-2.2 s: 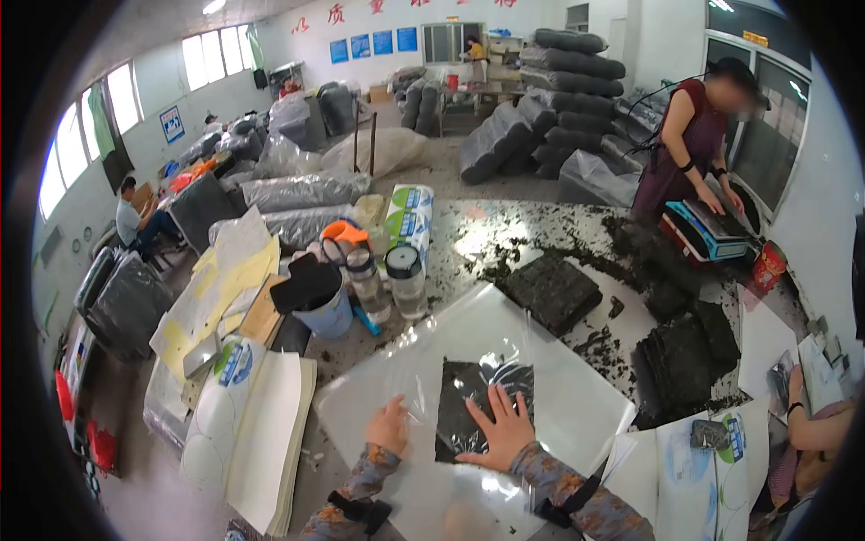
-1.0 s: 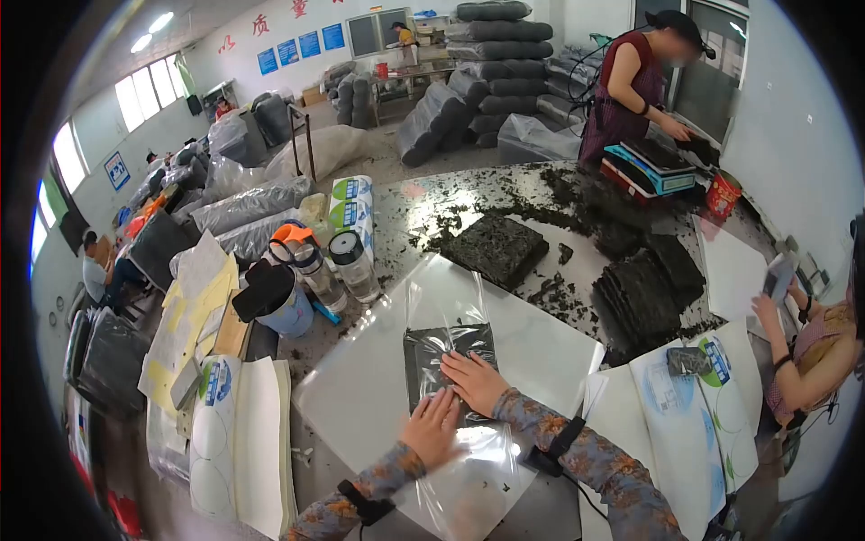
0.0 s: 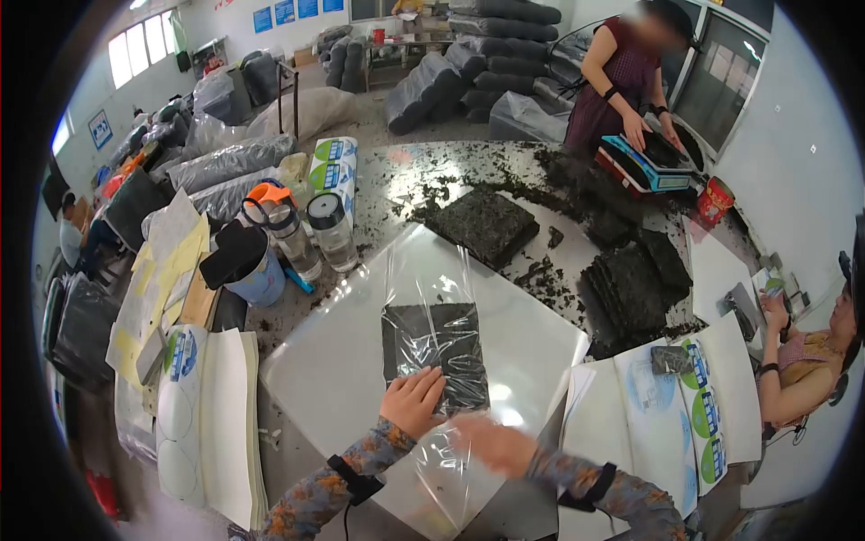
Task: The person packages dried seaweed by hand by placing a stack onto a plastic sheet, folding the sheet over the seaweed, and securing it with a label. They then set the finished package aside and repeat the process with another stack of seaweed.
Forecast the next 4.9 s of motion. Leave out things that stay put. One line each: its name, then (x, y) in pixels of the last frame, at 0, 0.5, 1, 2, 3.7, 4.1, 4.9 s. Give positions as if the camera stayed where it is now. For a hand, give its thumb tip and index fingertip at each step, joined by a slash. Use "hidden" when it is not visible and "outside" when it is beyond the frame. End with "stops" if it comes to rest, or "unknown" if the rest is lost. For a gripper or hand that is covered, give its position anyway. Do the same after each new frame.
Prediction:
dried seaweed stack: (434, 357) (438, 361) (439, 365) (432, 386) (433, 391) (434, 394) (397, 396)
clear plastic sheet: (434, 361) (433, 348) (436, 354) (432, 386) (433, 391) (434, 394) (397, 396)
round light-blue label: hidden hidden hidden hidden (451, 397) (429, 382) hidden
left hand: (447, 413)/(442, 377) (428, 378)/(410, 335) (426, 351)/(391, 299) (423, 382)/(431, 351) (443, 422)/(452, 396) (427, 417)/(428, 394) (285, 392)/(283, 382)
right hand: (477, 463)/(451, 436) (426, 321)/(418, 331) (434, 342)/(447, 293) (426, 430)/(414, 404) (485, 428)/(487, 378) (435, 390)/(430, 351) (442, 404)/(437, 385)

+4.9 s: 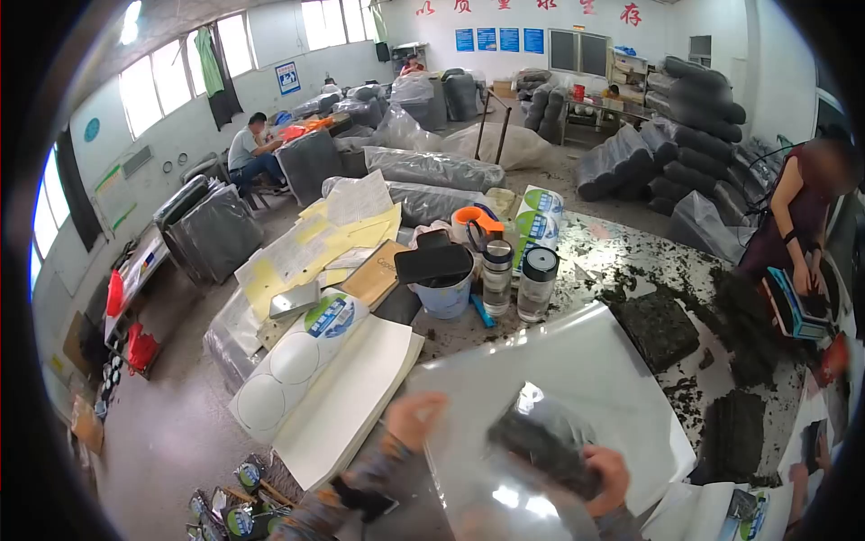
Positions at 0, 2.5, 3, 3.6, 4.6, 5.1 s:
dried seaweed stack: (655, 329) (658, 343) (580, 441) (583, 424) stops
clear plastic sheet: hidden (589, 428) (589, 428) (589, 428) (575, 430) (565, 419)
left hand: (437, 405)/(439, 396) (465, 478)/(467, 434) (556, 471)/(552, 423) (581, 458)/(588, 429) (581, 460)/(588, 431) (546, 410)/(540, 409)
right hand: (577, 474)/(583, 457) (663, 375)/(674, 359) (576, 470)/(593, 447) (615, 456)/(618, 452) (617, 437)/(621, 430) (561, 430)/(585, 393)

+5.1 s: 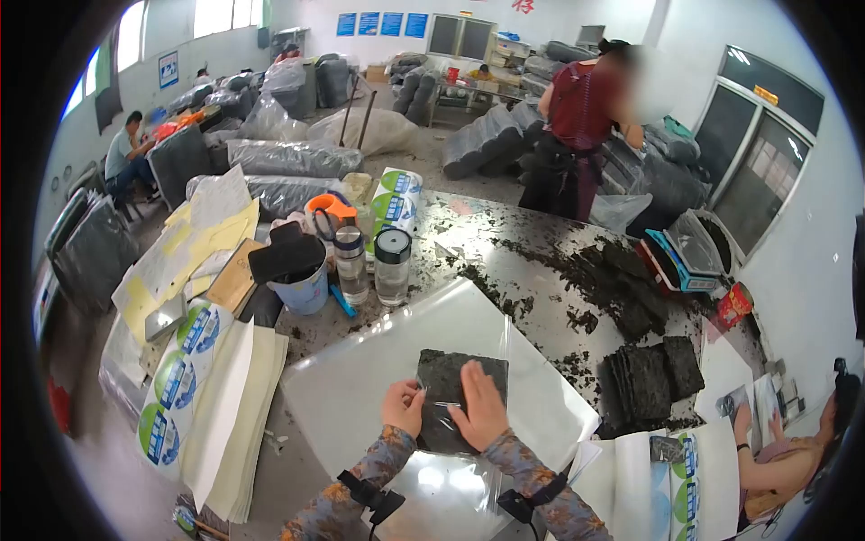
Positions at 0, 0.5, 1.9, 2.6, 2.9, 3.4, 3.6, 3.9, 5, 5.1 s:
dried seaweed stack: (462, 400) (456, 403) (460, 404) (462, 404) (462, 402) (465, 401) (463, 403) (463, 400) (459, 419) (458, 422)
clear plastic sheet: (439, 402) (425, 409) (471, 408) (472, 414) (470, 411) (474, 390) (472, 388) (469, 388) (464, 419) (465, 424)
left hand: (424, 394)/(417, 394) (297, 390)/(295, 387) (447, 406)/(432, 380) (450, 468)/(464, 423) (460, 456)/(466, 423) (433, 388)/(444, 382) (448, 412)/(440, 372) (459, 392)/(439, 340) (451, 419)/(467, 394) (449, 422)/(469, 401)
right hand: (442, 412)/(458, 371) (432, 435)/(444, 384) (457, 425)/(467, 377) (456, 454)/(476, 415) (485, 486)/(483, 456) (466, 370)/(453, 376) (471, 364)/(479, 346) (463, 386)/(496, 339) (449, 465)/(447, 429) (460, 453)/(461, 410)

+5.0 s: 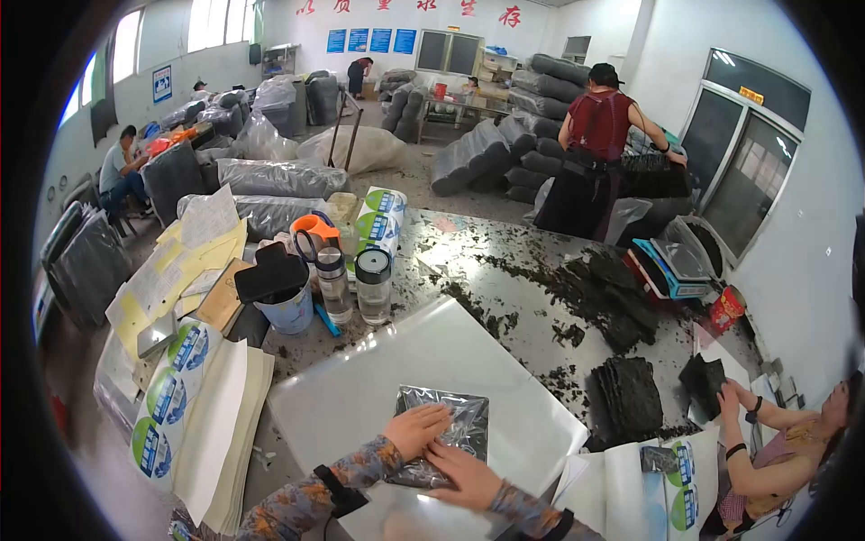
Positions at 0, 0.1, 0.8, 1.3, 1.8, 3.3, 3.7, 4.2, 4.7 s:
dried seaweed stack: (441, 436) (440, 438) (452, 440) (460, 442) (460, 441) (445, 441) (441, 441) (440, 440) (398, 453)
clear plastic sheet: (441, 436) (440, 438) (452, 440) (460, 442) (460, 441) (445, 441) (441, 441) (440, 440) (398, 453)
round light-blue label: hidden hidden outside outside outside (731, 461) (444, 438) (442, 437) hidden
left hand: (434, 435)/(449, 411) (432, 438)/(451, 418) (438, 477)/(451, 437) (432, 474)/(455, 435) (432, 474)/(455, 434) (441, 476)/(451, 437) (447, 478)/(457, 451) (397, 428)/(390, 416) (232, 451)/(227, 436)
right hand: (430, 481)/(428, 445) (442, 469)/(443, 427) (580, 538)/(589, 535) outside outside (681, 509)/(691, 491) (439, 477)/(460, 432) (406, 459)/(410, 417) (444, 479)/(441, 466)

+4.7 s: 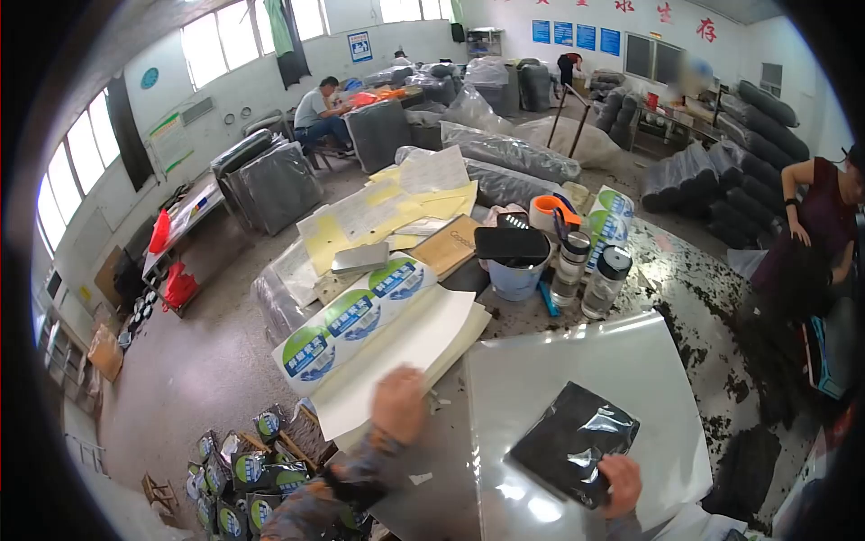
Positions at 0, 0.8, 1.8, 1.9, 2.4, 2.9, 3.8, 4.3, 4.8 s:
dried seaweed stack: (574, 442) (572, 443) (562, 442) (522, 430) hidden hidden hidden hidden hidden
clear plastic sheet: (574, 442) (572, 443) (562, 442) (522, 430) hidden hidden hidden hidden hidden
round green and blue label: (309, 356) (217, 334) (564, 442) (520, 433) hidden hidden hidden hidden hidden
dried seaweed stack: (746, 473) (746, 473) (748, 470) (739, 471) (739, 449) (643, 429) (614, 428) stops
left hand: (420, 389)/(423, 373) (242, 356)/(243, 349) (524, 432)/(527, 399) (482, 422)/(491, 388) (453, 487)/(467, 467) (622, 466)/(628, 394) (609, 444)/(603, 409) (624, 439)/(626, 394) (618, 436)/(631, 405)
right hand: (599, 480)/(605, 467) (557, 508)/(560, 495) (738, 469)/(748, 459) (761, 471)/(774, 469) (758, 457)/(766, 469) (645, 467)/(671, 447) (621, 459)/(644, 457) (634, 440)/(668, 428) (634, 438)/(666, 425)

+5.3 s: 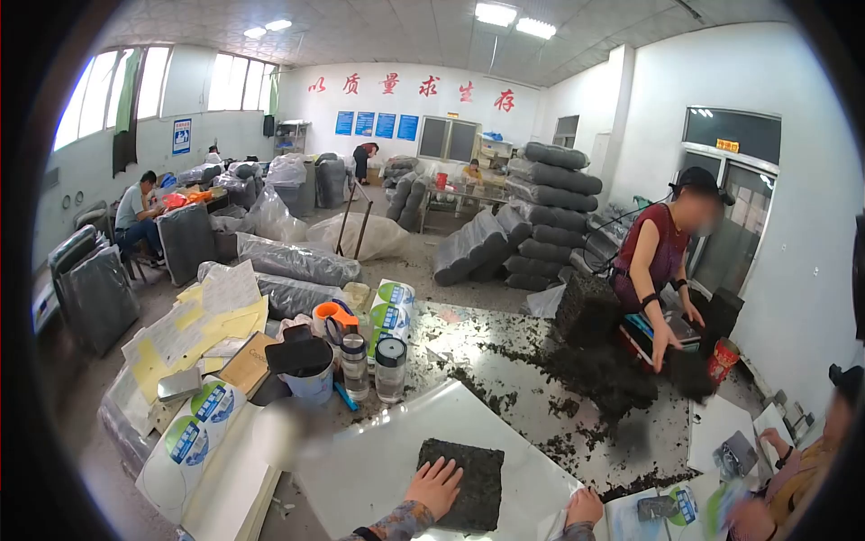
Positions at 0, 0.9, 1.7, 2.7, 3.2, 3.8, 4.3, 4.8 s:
clear plastic sheet: (441, 476) (426, 479) (428, 481) (427, 480) (455, 482) (458, 486) (457, 487) (459, 465)
left hand: (457, 490)/(460, 470) (454, 488)/(457, 466) (427, 477)/(403, 458) (388, 484)/(376, 458) (448, 485)/(431, 460) outside/(459, 497) (455, 527)/(462, 497) (446, 488)/(442, 458)
right hand: (575, 495)/(578, 493) (470, 497)/(486, 465) (427, 504)/(444, 455) (427, 509)/(437, 459) (439, 505)/(454, 457) (469, 516)/(469, 478) outside/(474, 522) (458, 459)/(450, 464)

